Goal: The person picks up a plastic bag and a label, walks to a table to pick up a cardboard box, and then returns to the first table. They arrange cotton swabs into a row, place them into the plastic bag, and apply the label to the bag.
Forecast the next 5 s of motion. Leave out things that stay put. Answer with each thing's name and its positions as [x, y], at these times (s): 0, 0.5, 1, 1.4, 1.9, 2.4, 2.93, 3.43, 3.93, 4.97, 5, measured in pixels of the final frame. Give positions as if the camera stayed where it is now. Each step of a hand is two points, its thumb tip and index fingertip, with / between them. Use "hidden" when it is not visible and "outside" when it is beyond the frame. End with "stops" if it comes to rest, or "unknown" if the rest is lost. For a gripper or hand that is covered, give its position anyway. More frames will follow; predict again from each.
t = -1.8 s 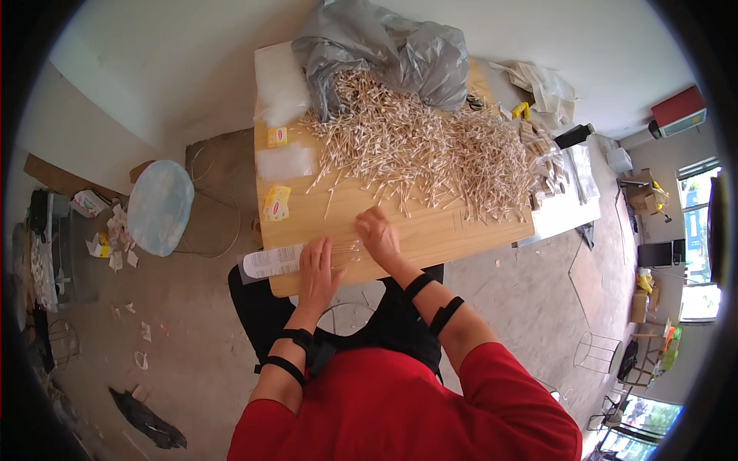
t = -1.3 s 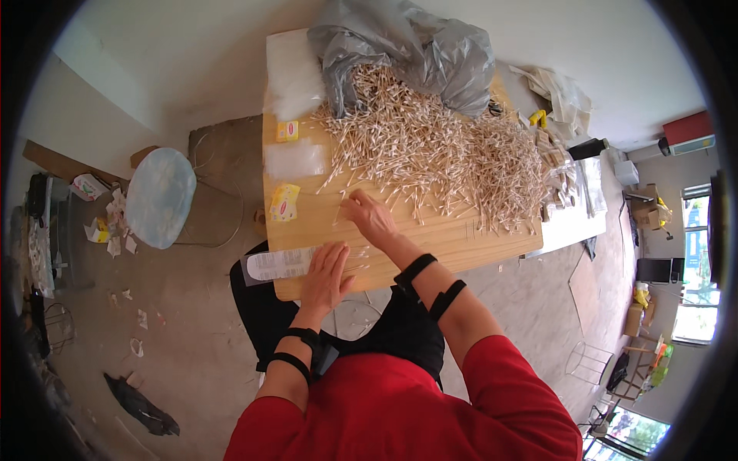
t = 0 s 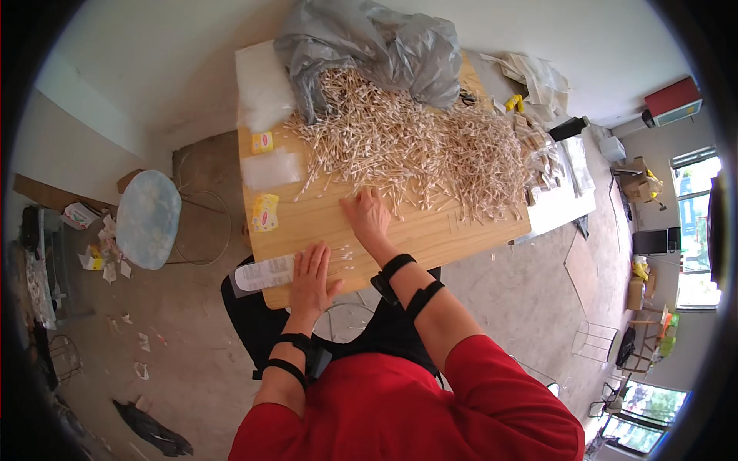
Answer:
left hand: [338, 281]/[327, 249] [340, 283]/[326, 250] [340, 283]/[327, 249] [340, 283]/[327, 250] [340, 282]/[328, 249] [340, 282]/[327, 249] [339, 281]/[318, 246] [305, 249]/[311, 229] [313, 267]/[301, 229] [330, 260]/[313, 235] [331, 256]/[314, 234]
right hand: [348, 199]/[359, 200] [368, 212]/[375, 215] [363, 226]/[368, 226] [358, 218]/[366, 214] [355, 229]/[358, 229] [344, 235]/[342, 232] [333, 211]/[334, 207] [349, 241]/[344, 236] [357, 257]/[353, 239] [350, 260]/[349, 237] [347, 258]/[345, 236]

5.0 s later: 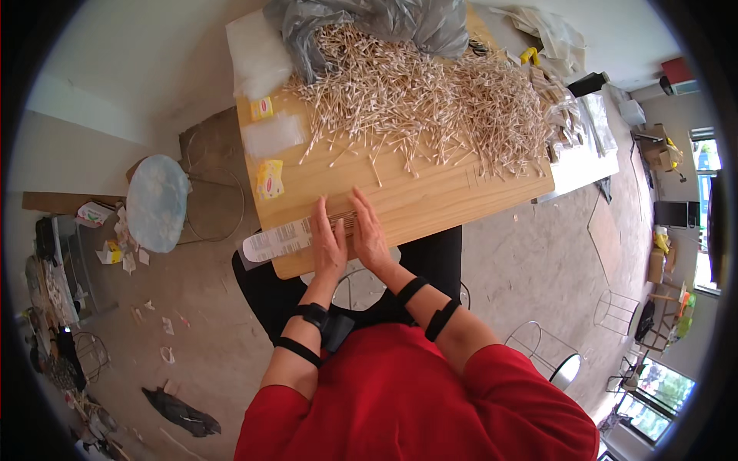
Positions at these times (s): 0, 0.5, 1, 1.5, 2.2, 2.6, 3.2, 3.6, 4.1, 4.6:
left hand: [341, 220]/[322, 197] [341, 237]/[319, 202] [337, 228]/[326, 199] unknown
right hand: [359, 221]/[355, 197] [390, 214]/[386, 195] [380, 233]/[374, 225] [376, 231]/[369, 225] [373, 231]/[365, 221] [374, 230]/[366, 223] [374, 224]/[367, 218] stops

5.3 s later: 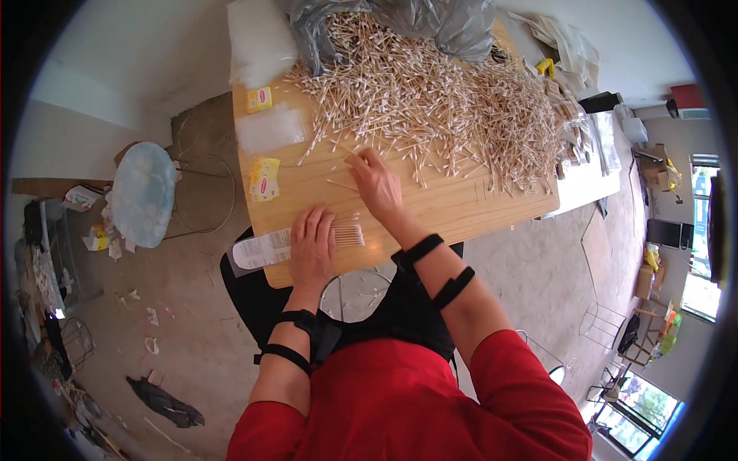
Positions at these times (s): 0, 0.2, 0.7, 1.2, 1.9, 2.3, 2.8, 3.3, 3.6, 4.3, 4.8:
row of cotton swabs: [345, 235] [344, 236] [345, 234] [344, 233] [339, 230] [335, 231] [290, 244] [284, 244] stops
left hand: [332, 232]/[330, 215] [332, 232]/[329, 214] [333, 232]/[325, 204] [334, 233]/[334, 210] [345, 239]/[320, 207] [318, 223]/[302, 200] [284, 237]/[268, 216] [292, 282]/[267, 257] [321, 281]/[287, 247] [282, 257]/[267, 249] [275, 245]/[269, 249]
right hand: [353, 172]/[352, 169] [346, 167]/[347, 164] [354, 192]/[362, 188] [367, 168]/[373, 164] [362, 220]/[358, 203] [361, 216]/[355, 201] [311, 232]/[300, 220] [306, 258]/[295, 224] [303, 249]/[296, 218] [313, 248]/[302, 223] [310, 251]/[297, 226]

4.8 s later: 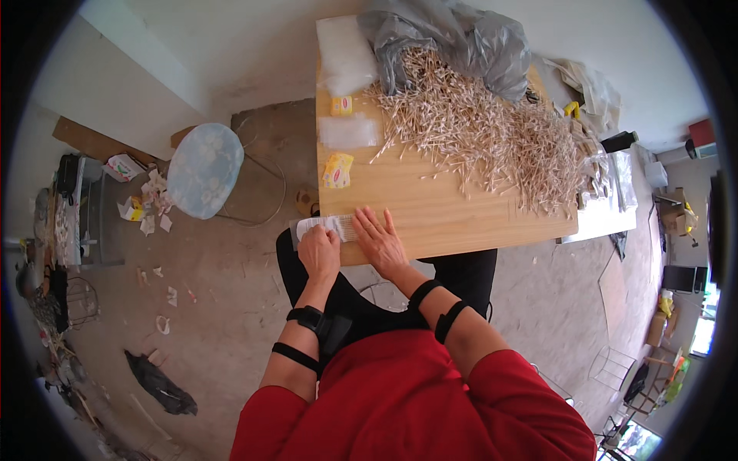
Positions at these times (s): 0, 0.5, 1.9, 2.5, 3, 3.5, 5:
row of cotton swabs: [344, 228] [336, 229] [334, 228] [334, 228] [334, 228] [332, 230] [319, 229]
yellow label: hidden hidden [332, 224] [340, 259] [347, 222] [344, 225] [329, 227]
left hand: [332, 232]/[327, 235] [327, 234]/[318, 229] [328, 240]/[319, 222] [341, 261]/[338, 266] [302, 231]/[298, 231] [316, 228]/[318, 230] [314, 223]/[317, 225]
right hand: [364, 241]/[357, 217] [348, 241]/[341, 216] [339, 226]/[347, 218] [350, 256]/[355, 257] [356, 222]/[362, 222] [355, 223]/[360, 216] [349, 226]/[346, 210]

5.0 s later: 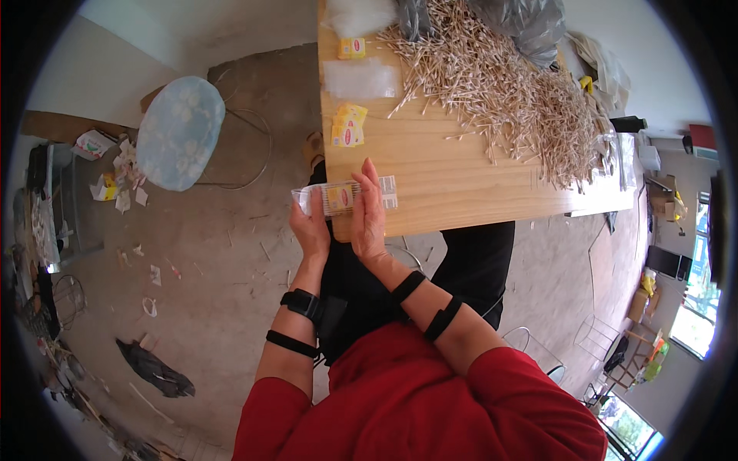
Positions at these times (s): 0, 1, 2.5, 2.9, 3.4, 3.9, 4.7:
small bunch of cotton swabs: hidden hidden hidden [417, 167] [412, 183] [425, 198] [429, 205]
left hand: [316, 190]/[317, 191] [311, 191]/[316, 193] [398, 249]/[405, 242] [406, 220]/[409, 206] [402, 185]/[402, 181] [416, 205]/[420, 199] [422, 210]/[422, 205]
right hand: [360, 194]/[357, 174] [378, 193]/[371, 181] [480, 148]/[483, 149] [457, 166]/[457, 165] [425, 166]/[430, 163] [460, 178]/[462, 177] [477, 170]/[481, 171]

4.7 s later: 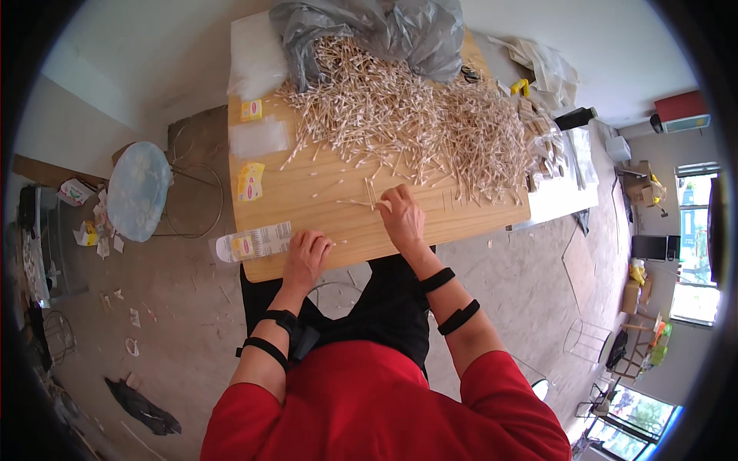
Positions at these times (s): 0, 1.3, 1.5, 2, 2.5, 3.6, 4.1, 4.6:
small bunch of cotton swabs: [333, 242] [333, 242] [335, 237] [335, 226] [336, 233] stops
left hand: [330, 248]/[327, 243] [329, 248]/[328, 242] [332, 247]/[327, 227] [336, 248]/[326, 220] [331, 249]/[327, 224] stops
right hand: [382, 202]/[387, 202] [362, 211]/[365, 204] [343, 226]/[346, 222] [338, 211]/[338, 206] [379, 197]/[382, 195] [349, 219]/[352, 219] [356, 211]/[358, 210] [356, 186]/[356, 180]

